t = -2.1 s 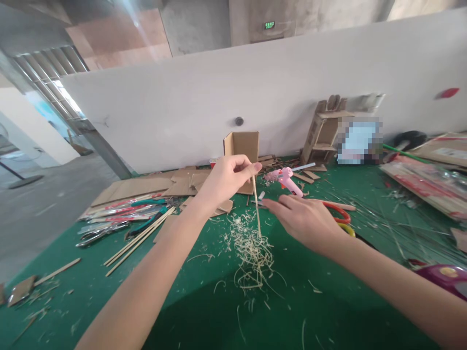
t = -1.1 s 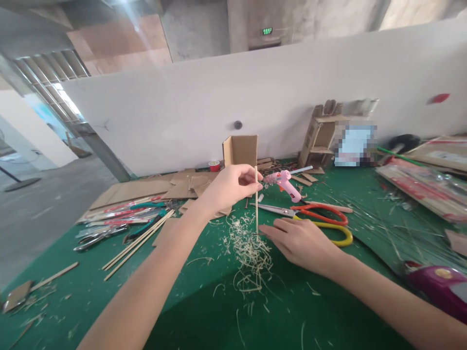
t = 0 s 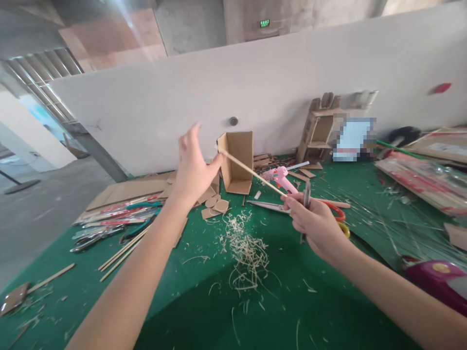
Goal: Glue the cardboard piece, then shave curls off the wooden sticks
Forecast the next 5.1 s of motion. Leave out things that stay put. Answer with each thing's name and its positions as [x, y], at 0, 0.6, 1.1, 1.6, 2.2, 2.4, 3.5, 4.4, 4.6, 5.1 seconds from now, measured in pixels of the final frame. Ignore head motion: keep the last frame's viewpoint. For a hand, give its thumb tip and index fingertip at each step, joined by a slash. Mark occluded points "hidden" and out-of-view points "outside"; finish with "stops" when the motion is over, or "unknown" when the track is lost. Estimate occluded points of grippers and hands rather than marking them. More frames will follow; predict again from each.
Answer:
thin wooden stick: [255, 175] [247, 187] [252, 193] [250, 194] stops
slim metal craft knife: [306, 206] [268, 222] [259, 224] [257, 228] hidden hidden [257, 231] hidden hidden hidden
left hand: [227, 158]/[219, 135] [256, 186]/[254, 177] [260, 194]/[258, 193] [258, 195]/[258, 193] [256, 194]/[257, 193] [256, 194]/[258, 192] [257, 196]/[260, 194] [255, 196]/[258, 191] stops
right hand: [287, 199]/[285, 204] [276, 221]/[270, 218] [270, 223]/[271, 225] [269, 228]/[270, 231] [270, 223]/[267, 226] [267, 223]/[267, 227] [267, 228]/[268, 233] [268, 223]/[265, 225] [266, 227]/[265, 231] [269, 228]/[264, 231]

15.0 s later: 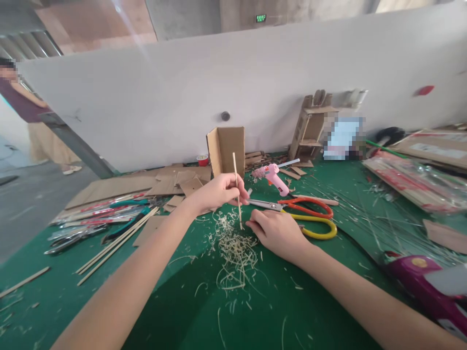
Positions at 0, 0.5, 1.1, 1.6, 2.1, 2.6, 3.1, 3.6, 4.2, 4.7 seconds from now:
left hand: [241, 194]/[244, 193] [246, 193]/[247, 190] [247, 194]/[249, 193] [248, 195]/[249, 195] [247, 195]/[247, 196] [248, 195]/[247, 197] [248, 196]/[247, 197] [248, 197]/[247, 198] stops

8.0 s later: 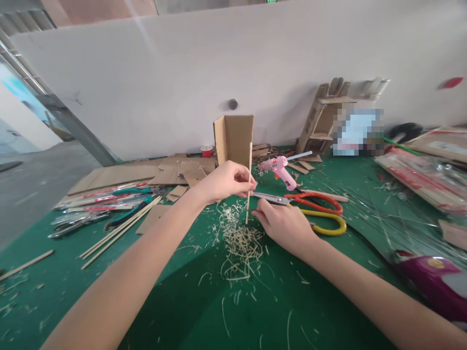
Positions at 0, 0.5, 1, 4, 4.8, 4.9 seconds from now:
thin wooden stick: [249, 183] [248, 182] [249, 183] [244, 211] [264, 204] [266, 203]
right hand: [257, 212]/[265, 214] [253, 218]/[262, 218] [253, 221]/[262, 222] [257, 219]/[263, 221] [263, 212]/[256, 204] [266, 209]/[260, 205]

